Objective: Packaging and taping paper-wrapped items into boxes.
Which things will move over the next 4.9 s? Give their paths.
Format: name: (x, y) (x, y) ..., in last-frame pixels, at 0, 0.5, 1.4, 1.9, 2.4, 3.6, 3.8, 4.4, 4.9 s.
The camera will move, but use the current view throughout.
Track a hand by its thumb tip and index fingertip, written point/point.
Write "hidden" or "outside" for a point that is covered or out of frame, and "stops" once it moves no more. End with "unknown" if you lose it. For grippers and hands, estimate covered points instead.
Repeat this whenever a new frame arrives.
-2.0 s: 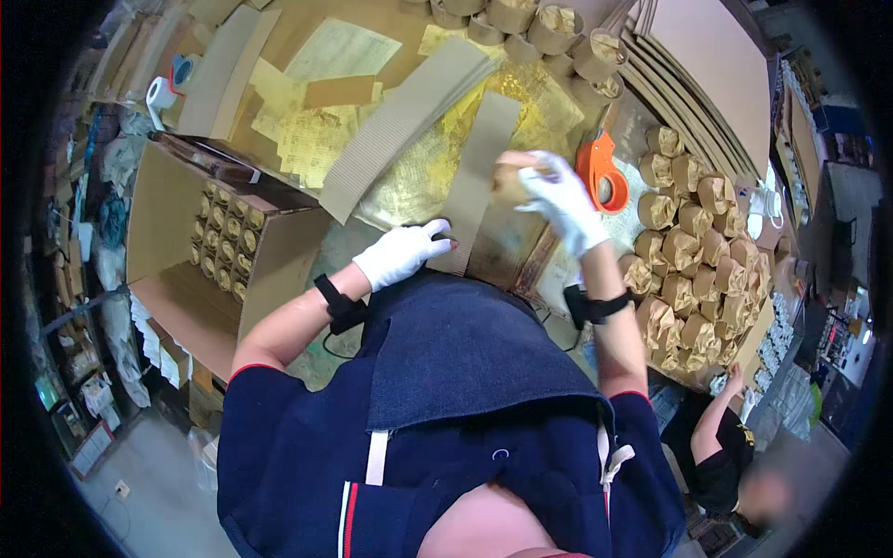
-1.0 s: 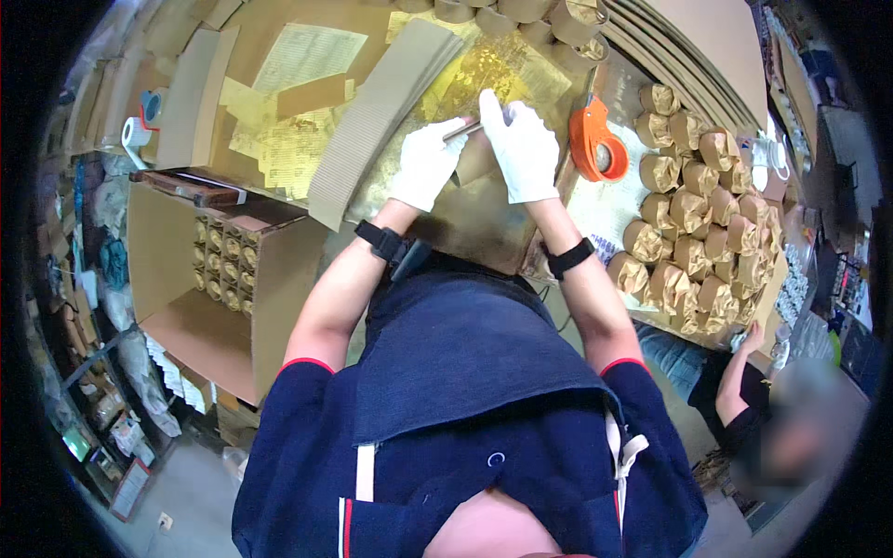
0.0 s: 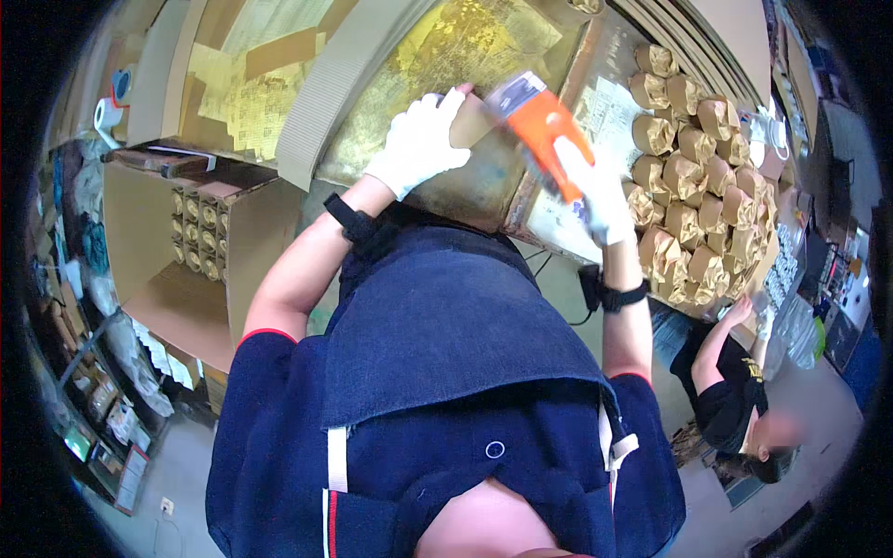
orange tape dispenser: (541, 128) (515, 155) (597, 102) (593, 109) (589, 92) (597, 99) stops
paper-wrapped round item: (469, 120) (455, 98) (322, 43) outside outside stops
corrugated cardboard strip: (472, 123) (456, 100) (343, 52) outside outside stops
paper-wrapped round item: hidden hidden hidden hidden hidden (726, 204) (734, 213) (561, 169) (561, 161)
left hand: (460, 152)/(463, 88) (451, 124)/(454, 68) (348, 79)/(328, 22) outside (301, 91)/(297, 67) (327, 90)/(326, 74) (326, 87)/(326, 68) (322, 89)/(315, 68) (327, 133)/(309, 91)
right hand: (561, 136)/(547, 135) (523, 151)/(527, 188) (572, 107)/(598, 119) (573, 111)/(597, 128) (566, 106)/(580, 126) (736, 198)/(739, 213) (738, 206)/(751, 215) (549, 176)/(569, 161) (543, 170)/(567, 157)

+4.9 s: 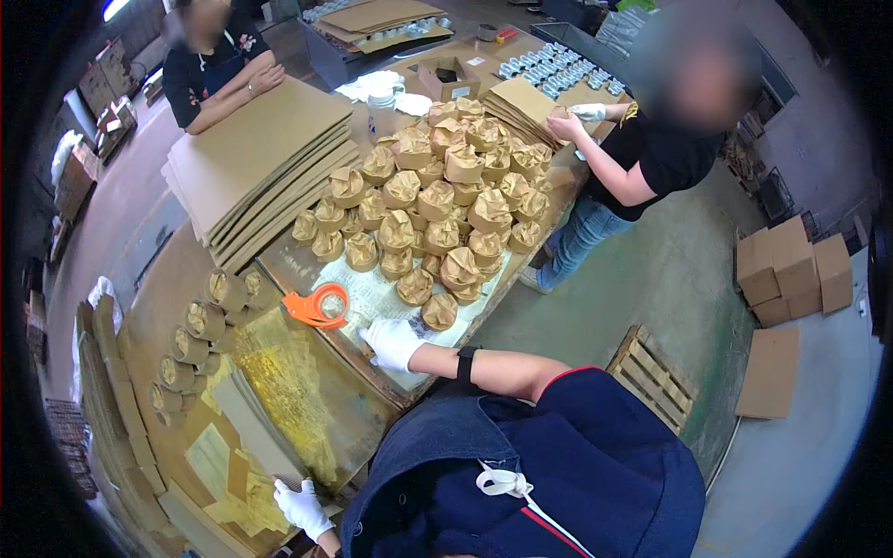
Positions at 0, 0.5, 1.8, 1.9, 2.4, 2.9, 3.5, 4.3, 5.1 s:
orange tape dispenser: (317, 306) (317, 306) (317, 306) (317, 306) (317, 306) (315, 309) (331, 400) (338, 315) (335, 311)
paper-wrapped round item: (371, 342) (372, 350) (312, 380) (307, 380) (314, 399) (336, 395) (316, 416) (338, 428) (332, 420)
corrugated cardboard strip: (261, 428) (258, 426) (310, 378) (303, 374) (315, 400) (337, 393) (318, 416) (345, 430) (338, 421)
left hand: (306, 485)/(273, 481) (311, 455)/(276, 451) (297, 383)/(291, 379) (295, 386)/(285, 384) (325, 393)/(287, 385) (354, 401)/(315, 388) (346, 418)/(305, 396) (354, 426)/(330, 416) (344, 420)/(327, 410)
right hand: (374, 360)/(369, 336) (377, 358)/(377, 337) (287, 369)/(313, 338) (298, 381)/(318, 360) (292, 390)/(316, 391) (319, 321)/(349, 303) (342, 394)/(365, 391) (342, 340)/(363, 321) (338, 336)/(360, 322)

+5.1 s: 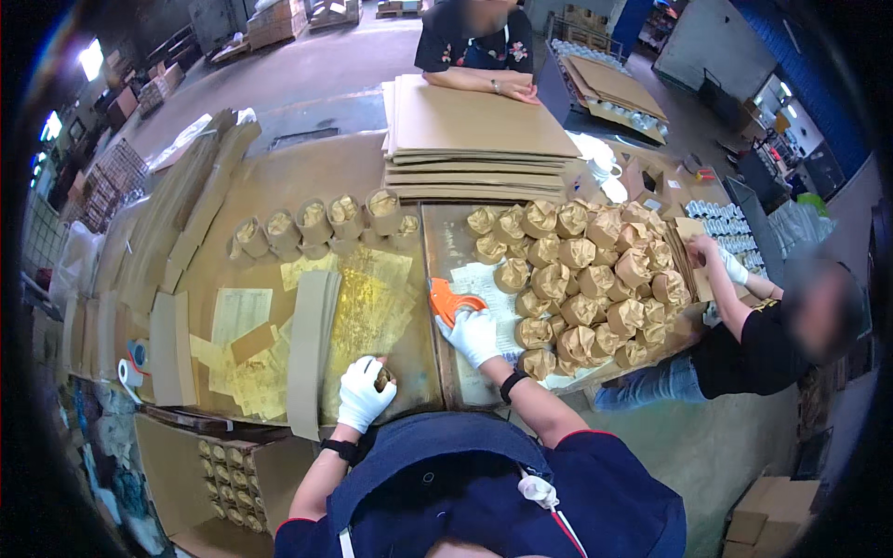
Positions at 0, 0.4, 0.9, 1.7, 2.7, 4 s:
orange tape dispenser: (452, 301) (452, 306) (454, 301) (456, 301) (432, 288) (419, 287)
paper-wrapped round item: (381, 377) (378, 380) (378, 379) (380, 381) (209, 240) (242, 239)
corrugated cardboard strip: (385, 381) (382, 384) (383, 383) (385, 383) (214, 243) (251, 252)
left hand: (390, 385)/(384, 366) (392, 386)/(384, 367) (394, 386)/(385, 366) (399, 397)/(385, 360) (225, 249)/(208, 223) (326, 402)/(288, 362)
right hand: (438, 321)/(463, 325) (439, 320)/(464, 324) (440, 319)/(464, 323) (444, 320)/(468, 320) (430, 309)/(453, 304) (504, 293)/(501, 278)

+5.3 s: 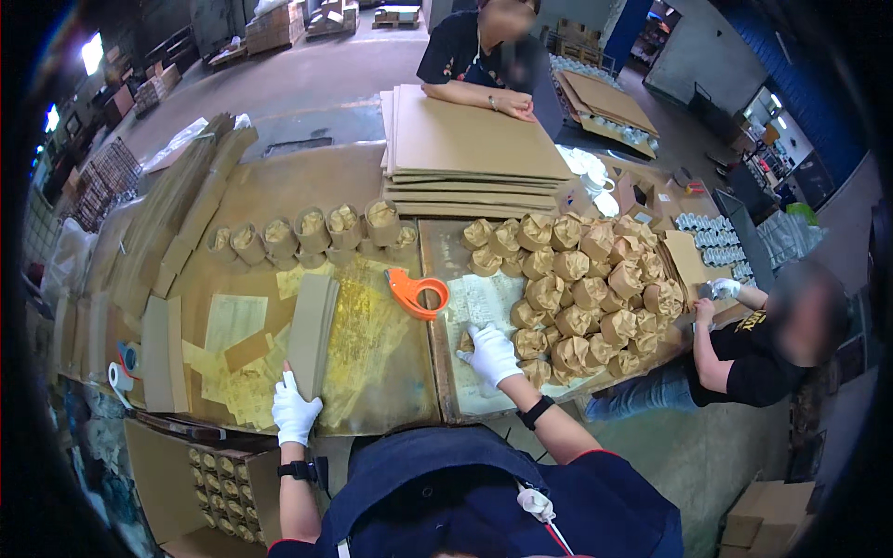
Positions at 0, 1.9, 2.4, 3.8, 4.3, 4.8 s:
orange tape dispenser: (416, 293) (416, 293) (416, 293) (416, 293) (415, 370) (419, 379)
paper-wrapped round item: (470, 342) (472, 348) (374, 387) (394, 367) (379, 365) (378, 361)
corrugated cardboard strip: (310, 332) (356, 363) (354, 358) (397, 366) (381, 364) (380, 361)
left hand: (316, 402)/(279, 359) (381, 440)/(390, 428) (390, 427)/(388, 416) (407, 382)/(383, 350) (395, 386)/(374, 344) (389, 379)/(379, 348)
right hand: (461, 353)/(472, 328) (468, 357)/(474, 338) (369, 381)/(372, 369) (410, 315)/(441, 315) (424, 377)/(438, 386) (421, 387)/(450, 397)

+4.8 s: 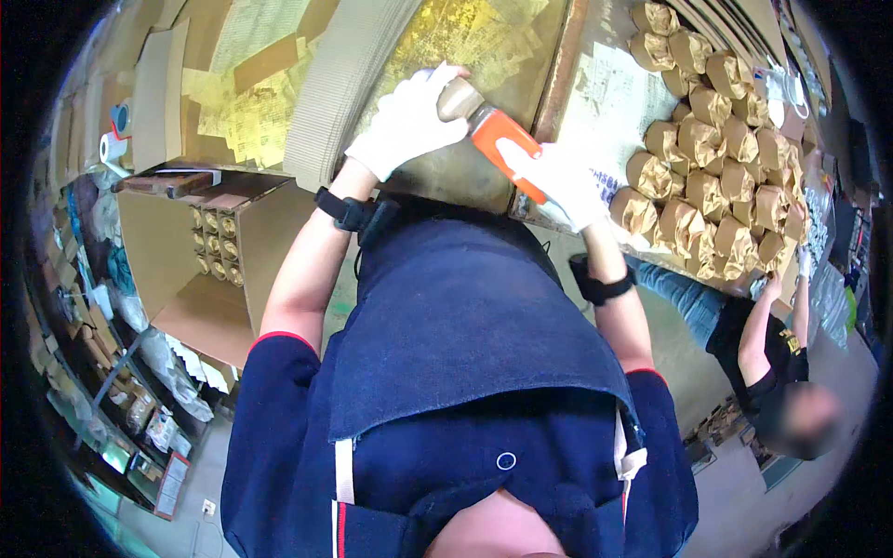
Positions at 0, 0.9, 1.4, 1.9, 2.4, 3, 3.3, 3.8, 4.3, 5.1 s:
orange tape dispenser: (505, 145) (550, 62) (548, 50) (556, 63) (556, 63) (556, 63) (556, 63) (556, 63) (546, 51) (530, 150)
paper-wrapped round item: (456, 100) (225, 29) outside stops
corrugated cardboard strip: (459, 100) (243, 32) outside stops
paper-wrapped round item: hidden hidden hidden (715, 78) (658, 74) (440, 96) (435, 65) (440, 101) (473, 117) (455, 108)
corrugated cardboard strip: hidden hidden hidden (354, 54) (403, 45) (442, 64) (437, 55) (440, 103) (478, 117) (457, 108)
left hand: (460, 127)/(460, 81) (254, 41)/(222, 17) outside (324, 162)/(296, 114) (431, 140)/(406, 97) (440, 112)/(435, 87) (439, 74)/(416, 58) (462, 119)/(427, 63) (481, 145)/(466, 86) (453, 132)/(450, 82)
right hand: (503, 156)/(530, 182) (575, 89)/(582, 97) (558, 74)/(564, 89) (710, 57)/(733, 78) (670, 74)/(672, 54) (448, 85)/(488, 57) (448, 65)/(469, 70) (444, 70)/(458, 92) (535, 70)/(559, 92) (533, 145)/(541, 173)

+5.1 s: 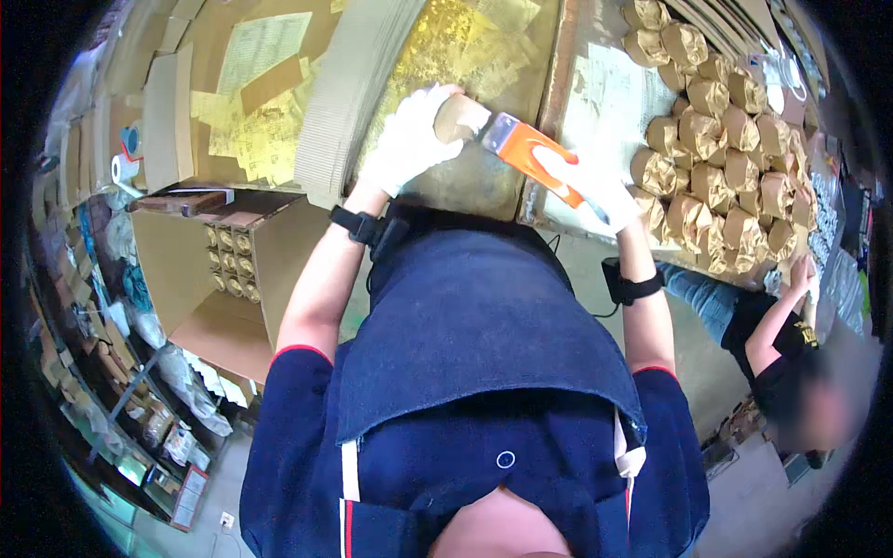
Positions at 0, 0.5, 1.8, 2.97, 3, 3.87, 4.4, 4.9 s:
orange tape dispenser: (533, 156) (562, 87) (566, 73) (566, 73) (566, 73) (566, 73) (560, 60) (488, 145)
paper-wrapped round item: (458, 119) (431, 161) outside hidden hidden hidden hidden hidden
corrugated cardboard strip: (460, 119) (446, 167) outside hidden hidden hidden hidden hidden
paper-wrapped round item: hidden hidden (655, 166) (447, 136) (447, 135) (451, 116) (483, 123) (446, 108)
corrugated cardboard strip: hidden hidden (348, 83) (454, 99) (456, 95) (458, 118) (492, 124) (452, 109)
left hand: (458, 142)/(452, 93) (440, 186)/(437, 149) (258, 84)/(252, 69) (433, 177)/(443, 155) (437, 158)/(441, 133) (470, 129)/(442, 79) (492, 154)/(476, 95) (457, 145)/(456, 80)
right hand: (536, 151)/(547, 178) (541, 110)/(572, 119) (626, 164)/(630, 180) (443, 130)/(454, 112) (443, 130)/(459, 108) (455, 95)/(472, 115) (542, 83)/(582, 94) (492, 144)/(519, 166)

